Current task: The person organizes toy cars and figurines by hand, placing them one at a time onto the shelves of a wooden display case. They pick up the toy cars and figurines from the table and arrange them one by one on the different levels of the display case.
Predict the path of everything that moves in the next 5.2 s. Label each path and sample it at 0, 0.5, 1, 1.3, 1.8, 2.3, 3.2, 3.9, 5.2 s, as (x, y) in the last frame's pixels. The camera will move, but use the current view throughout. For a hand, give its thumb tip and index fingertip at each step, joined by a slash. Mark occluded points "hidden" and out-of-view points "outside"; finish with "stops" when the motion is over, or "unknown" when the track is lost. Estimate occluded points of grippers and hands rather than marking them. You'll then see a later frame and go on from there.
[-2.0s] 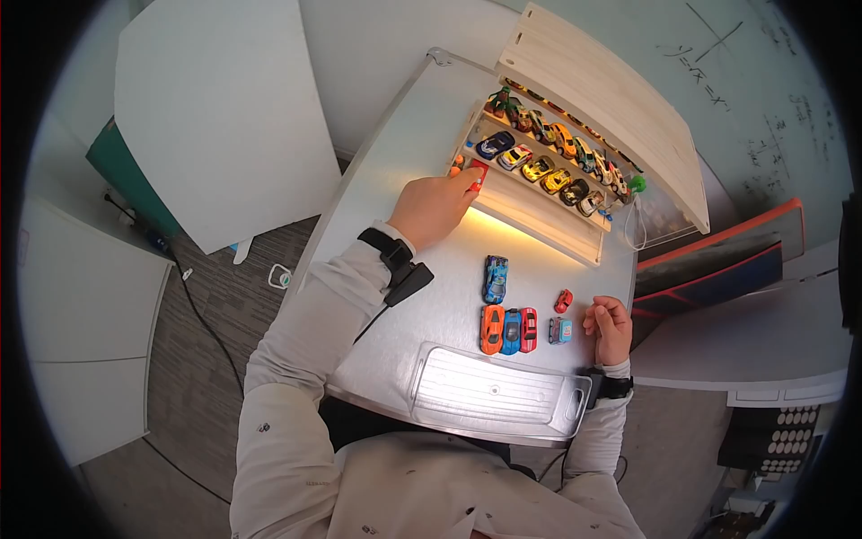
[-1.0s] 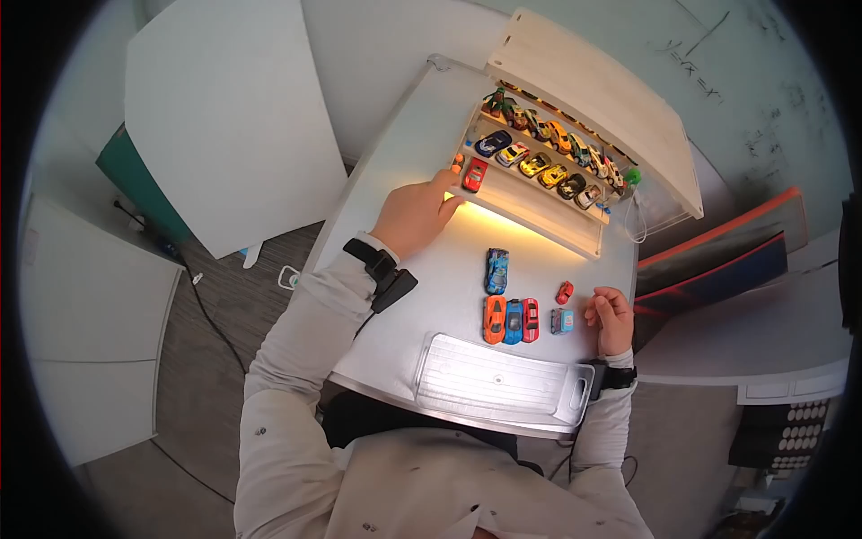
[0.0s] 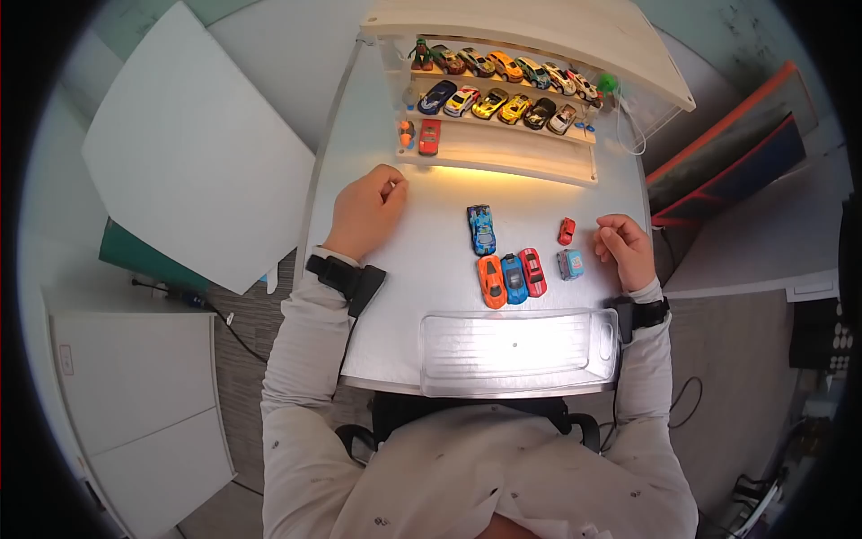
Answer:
blue and black patterned toy car: (481, 229) (481, 229) (481, 229) (481, 229) (481, 229) (480, 222) (475, 180) (455, 155) (454, 152)
right hand: (604, 230)/(598, 223) (600, 231)/(594, 225) (601, 233)/(595, 226) (602, 231)/(596, 222) (533, 247)/(522, 224) (493, 251)/(477, 207) (482, 205)/(476, 170) (467, 178)/(455, 145) (458, 175)/(448, 146)

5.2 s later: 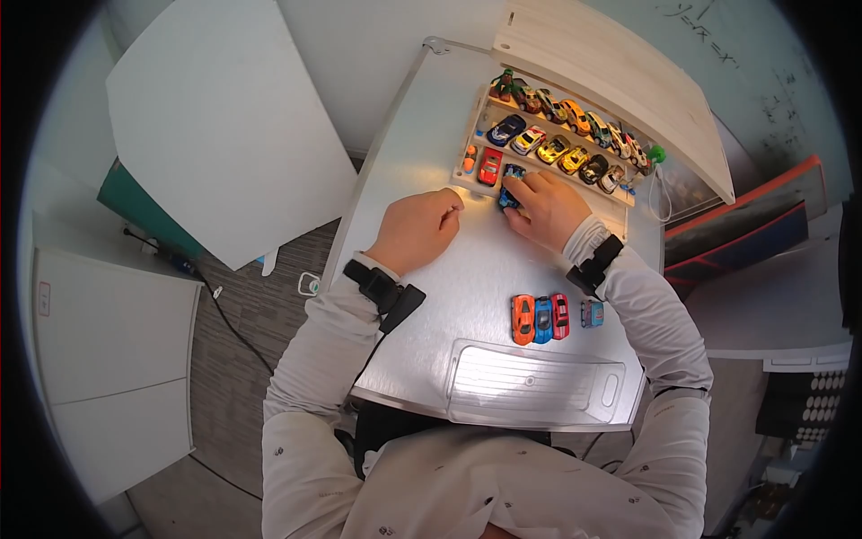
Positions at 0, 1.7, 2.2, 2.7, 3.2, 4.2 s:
right hand: (513, 211)/(510, 181) (514, 197)/(508, 168) (514, 195)/(511, 167) (513, 197)/(512, 166) (514, 199)/(513, 168) (536, 218)/(530, 188)

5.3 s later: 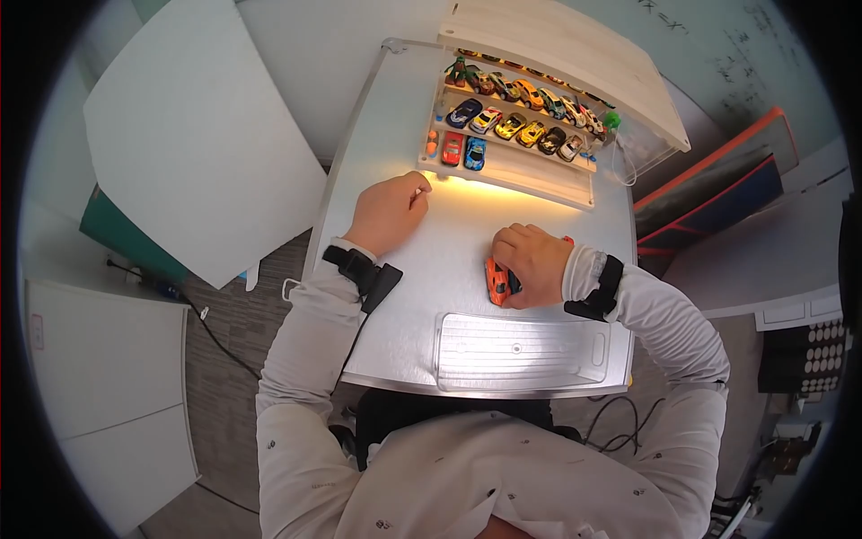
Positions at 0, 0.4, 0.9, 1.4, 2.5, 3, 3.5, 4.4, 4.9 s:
orange toy car: (496, 280) (487, 255) (488, 221) (500, 173) (497, 165) stops
right hand: (508, 299)/(503, 263) (500, 279)/(494, 237) (498, 246)/(500, 207) (502, 196)/(512, 164) (499, 186)/(508, 157) (500, 179)/(506, 155) (501, 173)/(505, 152) (503, 172)/(496, 149) (503, 172)/(496, 152)

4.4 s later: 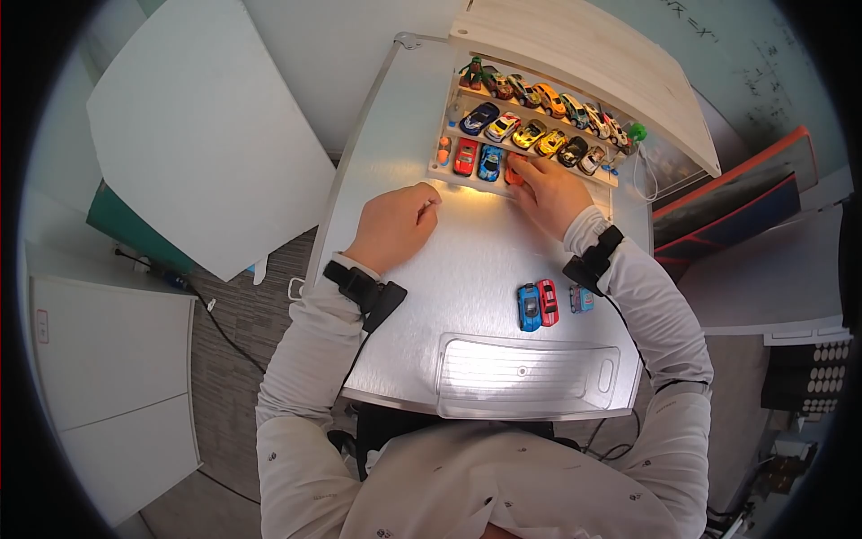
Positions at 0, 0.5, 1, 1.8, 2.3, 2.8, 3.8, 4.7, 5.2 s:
blue toy car: (528, 307) (528, 307) (528, 307) (528, 307) (528, 307) (528, 307) (527, 310) (529, 249) (540, 194)
right hand: (519, 185)/(513, 160) (519, 185)/(513, 163) (519, 186)/(513, 163) (518, 186)/(513, 164) (536, 199)/(534, 171) (567, 272)/(561, 253) (541, 330)/(542, 299) (534, 276)/(541, 238) (539, 215)/(552, 184)

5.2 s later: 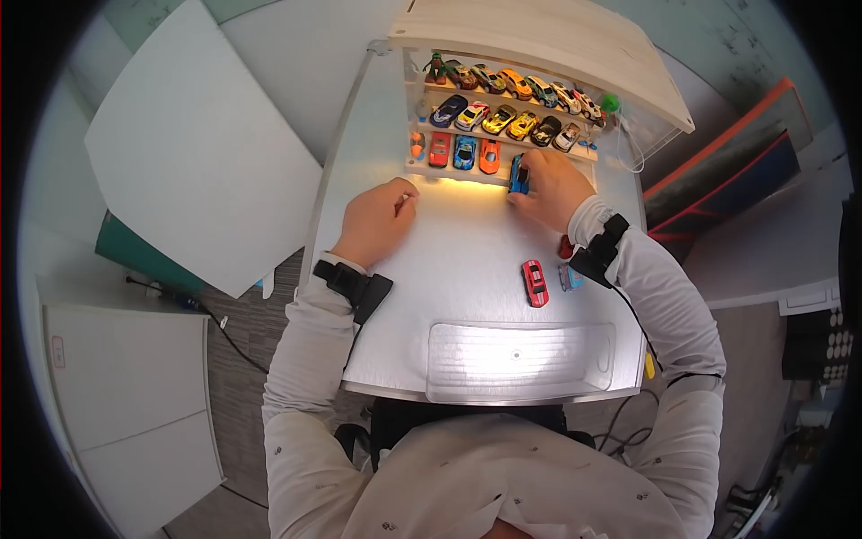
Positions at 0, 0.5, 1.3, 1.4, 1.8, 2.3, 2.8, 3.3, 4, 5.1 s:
blue toy car: (517, 177) (515, 171) (513, 161) stops
right hand: (517, 196)/(526, 165) (520, 192)/(525, 163) (518, 180)/(520, 158) (518, 179)/(520, 159) (516, 180)/(518, 157) (517, 178)/(514, 159) (514, 180)/(516, 158) (522, 183)/(521, 157) (529, 193)/(525, 176) (524, 191)/(524, 181)

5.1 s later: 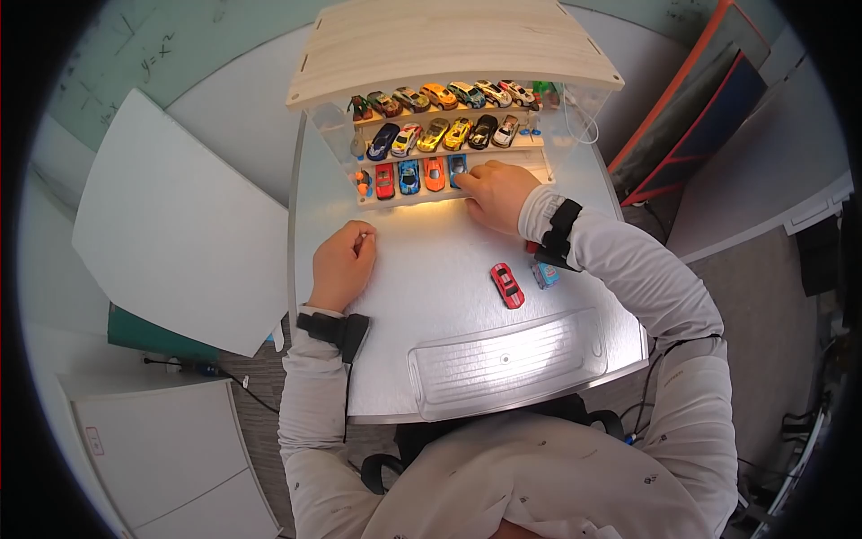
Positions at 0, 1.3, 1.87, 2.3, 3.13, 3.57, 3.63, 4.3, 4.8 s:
red toy car with white stripes: (506, 286) (506, 285) (491, 243) (485, 182) (482, 172) stops
right hand: (473, 198)/(472, 188) (527, 303)/(514, 273) (500, 264)/(494, 229) (491, 199)/(491, 174) (485, 192)/(488, 170) stops

